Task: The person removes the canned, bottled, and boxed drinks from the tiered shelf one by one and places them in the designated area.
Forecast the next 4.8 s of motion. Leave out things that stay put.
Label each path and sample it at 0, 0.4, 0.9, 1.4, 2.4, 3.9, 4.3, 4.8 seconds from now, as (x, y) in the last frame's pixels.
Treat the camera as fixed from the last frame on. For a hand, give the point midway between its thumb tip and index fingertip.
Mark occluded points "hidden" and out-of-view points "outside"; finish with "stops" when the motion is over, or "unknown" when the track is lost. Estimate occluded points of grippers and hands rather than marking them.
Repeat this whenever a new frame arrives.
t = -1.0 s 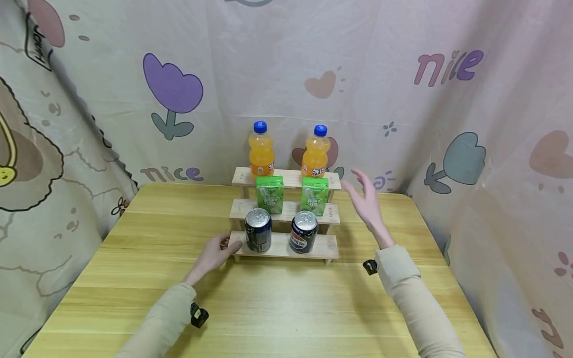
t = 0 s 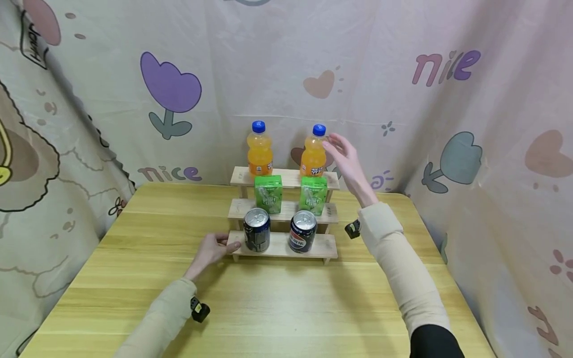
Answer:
orange soda bottle with blue cap: (313, 155) (314, 154) (313, 155) (315, 154) (367, 163) (375, 208) stops
right hand: (322, 137) (313, 130) (310, 131) (312, 131) (369, 140) (380, 191) (379, 186) (347, 146)

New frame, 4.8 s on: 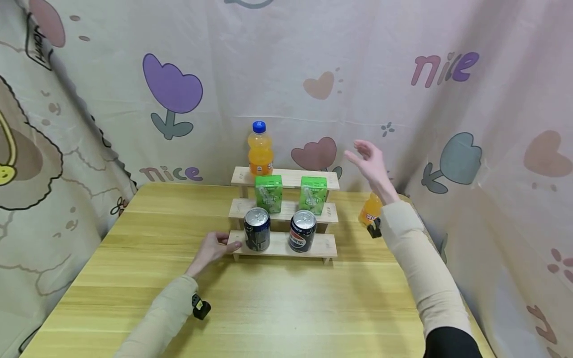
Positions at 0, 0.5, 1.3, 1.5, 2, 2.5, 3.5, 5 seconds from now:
orange soda bottle with blue cap: (261, 151) (261, 151) (261, 151) (261, 152) (268, 147) (317, 140) (353, 189) (346, 206)
right hand: (346, 146) (282, 125) (248, 128) (249, 128) (261, 122) (316, 117) (356, 171) (353, 184)

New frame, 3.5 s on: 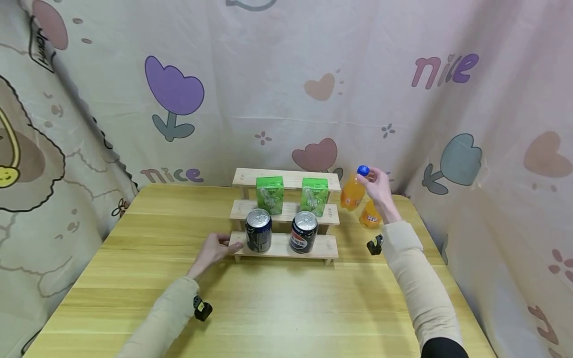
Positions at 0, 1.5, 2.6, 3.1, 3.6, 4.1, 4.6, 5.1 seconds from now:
orange soda bottle with blue cap: (355, 190) (349, 206) stops
green drink carton: (314, 196) (314, 196) (314, 196) (314, 197) (326, 194) (357, 198) (382, 211) (384, 223)
right hand: (357, 172) (354, 185) (314, 185) (313, 184) (333, 182) (370, 190) (393, 204) (391, 214)

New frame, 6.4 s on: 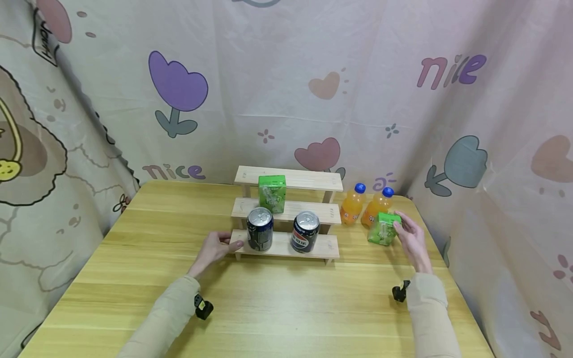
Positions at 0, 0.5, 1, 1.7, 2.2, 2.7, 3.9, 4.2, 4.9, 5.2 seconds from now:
green drink carton: (272, 194) (272, 194) (272, 194) (272, 194) (272, 194) (271, 194) (349, 191) (362, 198) (357, 217) (355, 220)
right hand: (393, 219) (395, 205) (356, 186) (278, 176) (267, 180) (267, 182) (355, 180) (368, 188) (357, 206) (353, 210)

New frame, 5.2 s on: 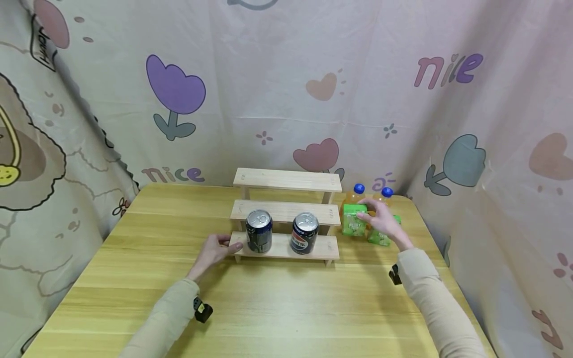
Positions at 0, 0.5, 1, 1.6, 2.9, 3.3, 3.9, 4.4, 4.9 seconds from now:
black Pepsi can: (304, 233) (304, 233) (304, 233) (304, 233) (304, 233) (305, 233) (314, 236) (334, 234) (363, 237)
right hand: (353, 211) (350, 214) (356, 215) (356, 210) (298, 227) (298, 228) (308, 231) (331, 229) (362, 232)

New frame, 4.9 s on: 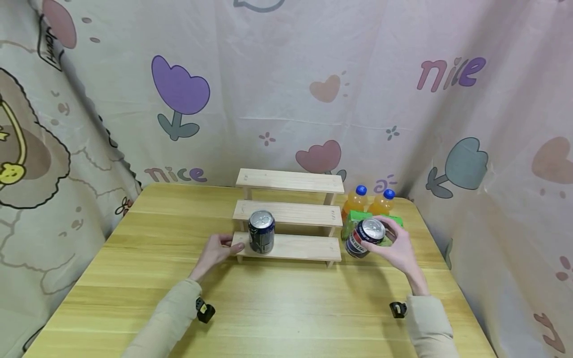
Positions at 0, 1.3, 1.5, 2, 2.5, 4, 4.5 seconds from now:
black Pepsi can: (365, 239) (392, 247) stops
right hand: (365, 233) (392, 241) (392, 242) (396, 236) (371, 220) (255, 225) (252, 225)

